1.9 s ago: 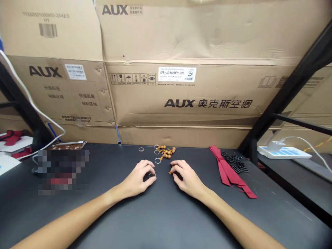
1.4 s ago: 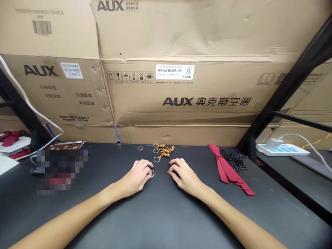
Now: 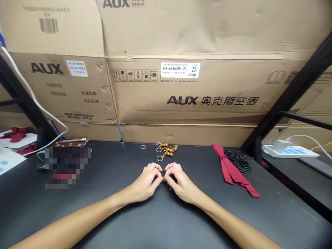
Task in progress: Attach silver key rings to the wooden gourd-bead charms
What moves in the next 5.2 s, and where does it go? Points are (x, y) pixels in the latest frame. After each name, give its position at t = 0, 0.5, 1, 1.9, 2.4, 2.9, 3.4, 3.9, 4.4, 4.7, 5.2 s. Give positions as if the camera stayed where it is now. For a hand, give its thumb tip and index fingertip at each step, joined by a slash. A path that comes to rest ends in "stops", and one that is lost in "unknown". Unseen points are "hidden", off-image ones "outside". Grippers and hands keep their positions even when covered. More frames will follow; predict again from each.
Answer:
silver key ring: hidden hidden hidden hidden hidden hidden hidden hidden (162, 179) (157, 174) (160, 175)
wooden gourd-bead charm: (168, 183) (168, 184) (168, 185) (169, 179) (170, 181) (170, 181) (172, 180) (171, 179) (171, 177) (169, 174) (172, 175)
left hand: (162, 176)/(160, 184) (163, 175)/(159, 184) (164, 175)/(160, 184) (164, 176)/(160, 184) (163, 179)/(161, 186) (163, 180)/(161, 186) (162, 178)/(160, 184) (162, 177)/(161, 184) (161, 181)/(161, 185) (160, 181)/(155, 176) (160, 180)/(158, 180)
right hand: (166, 175)/(168, 182) (167, 176)/(167, 180) (167, 178)/(166, 181) (168, 179)/(166, 181) (166, 180)/(167, 182) (166, 180)/(168, 183) (166, 179)/(166, 183) (166, 179)/(168, 184) (167, 177)/(167, 176) (170, 177)/(169, 174) (170, 174)/(169, 177)

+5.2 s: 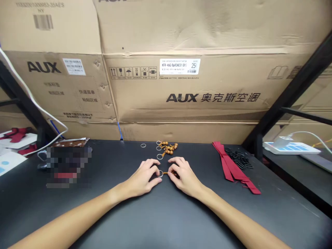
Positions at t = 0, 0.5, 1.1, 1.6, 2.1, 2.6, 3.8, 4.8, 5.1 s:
silver key ring: (160, 174) (158, 176) (159, 175) (159, 173) (156, 155) stops
wooden gourd-bead charm: (172, 173) (170, 177) (170, 175) (170, 175) (168, 156) stops
silver key ring: (143, 145) (143, 145) (143, 145) (143, 145) (143, 145) (143, 145) (143, 147) (164, 173) (164, 174)
wooden gourd-bead charm: (175, 146) (175, 146) (175, 146) (175, 146) (175, 146) (175, 146) (176, 146) (173, 165) (175, 167)
left hand: (160, 179)/(159, 178) (159, 178)/(158, 179) (158, 176)/(157, 180) (158, 175)/(157, 178) (157, 171)/(156, 159) (157, 172)/(156, 159) (147, 155)/(145, 149) (161, 174)/(163, 176) (161, 174)/(162, 176)
right hand: (170, 173)/(170, 175) (168, 176)/(168, 178) (168, 175)/(168, 177) (169, 177)/(167, 176) (169, 179)/(171, 161) (169, 179)/(171, 161) (178, 154)/(174, 149) (177, 168)/(171, 163) (178, 169)/(173, 167)

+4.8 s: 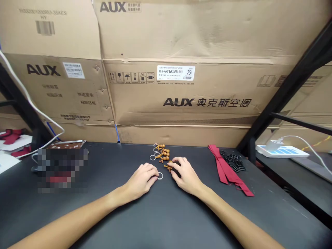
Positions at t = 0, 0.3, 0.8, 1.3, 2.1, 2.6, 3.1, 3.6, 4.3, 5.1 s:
silver key ring: (160, 176) (160, 176) (160, 176) (159, 175) (157, 171) (159, 192) (168, 214) (174, 221) (160, 181) (161, 174)
wooden gourd-bead charm: (169, 167) (171, 170) (170, 169) (170, 168) (166, 179) (164, 176) stops
left hand: (157, 177)/(159, 179) (158, 177)/(159, 178) (157, 177)/(158, 178) (158, 176)/(157, 179) (155, 171)/(156, 176) (158, 174)/(158, 179) (165, 214)/(165, 210) (171, 227)/(174, 220) (158, 183)/(158, 186) (161, 173)/(158, 177)
right hand: (174, 170)/(168, 166) (175, 171)/(169, 170) (174, 172)/(170, 173) (175, 171)/(171, 173) (170, 175)/(170, 179) (168, 173)/(168, 177) stops

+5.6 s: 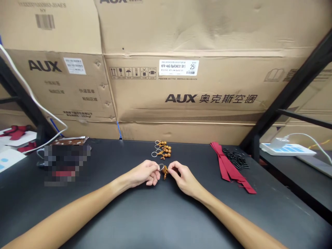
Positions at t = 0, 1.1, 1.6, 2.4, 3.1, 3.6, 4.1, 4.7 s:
silver key ring: (161, 167) (163, 176) (161, 174) (162, 173) (161, 175) (161, 173) (161, 174) (158, 171)
left hand: (163, 166)/(159, 170) (163, 173)/(159, 181) (164, 176)/(160, 175) (163, 174)/(162, 177) (163, 178)/(160, 177) (163, 177)/(160, 176) (163, 177)/(160, 177) (160, 173)/(158, 175)
right hand: (169, 168)/(169, 173) (167, 168)/(169, 173) (168, 169)/(168, 173) (169, 169)/(169, 174) (167, 176)/(166, 176) stops

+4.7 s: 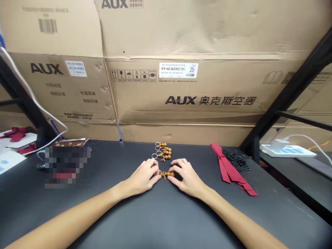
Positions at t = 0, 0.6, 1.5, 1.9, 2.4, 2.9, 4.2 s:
silver key ring: (159, 173) (155, 159) stops
wooden gourd-bead charm: (168, 174) (163, 161) stops
left hand: (160, 175)/(158, 177) (152, 166)/(147, 154) (155, 170)/(150, 156) stops
right hand: (170, 177)/(170, 174) (173, 171)/(176, 157) stops

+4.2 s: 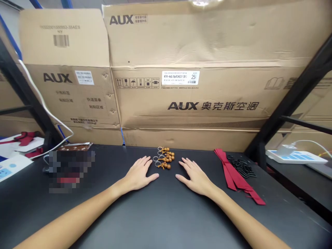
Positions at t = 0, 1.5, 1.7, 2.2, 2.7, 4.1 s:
silver key ring: (158, 164) (166, 182) stops
wooden gourd-bead charm: (166, 166) (171, 174) (170, 177) (173, 181) (172, 183) (174, 179)
left hand: (158, 175)/(153, 161) (164, 189)/(168, 185) (167, 188)/(167, 186) (167, 189)/(166, 186) (164, 182)/(165, 186) (164, 184)/(164, 186)

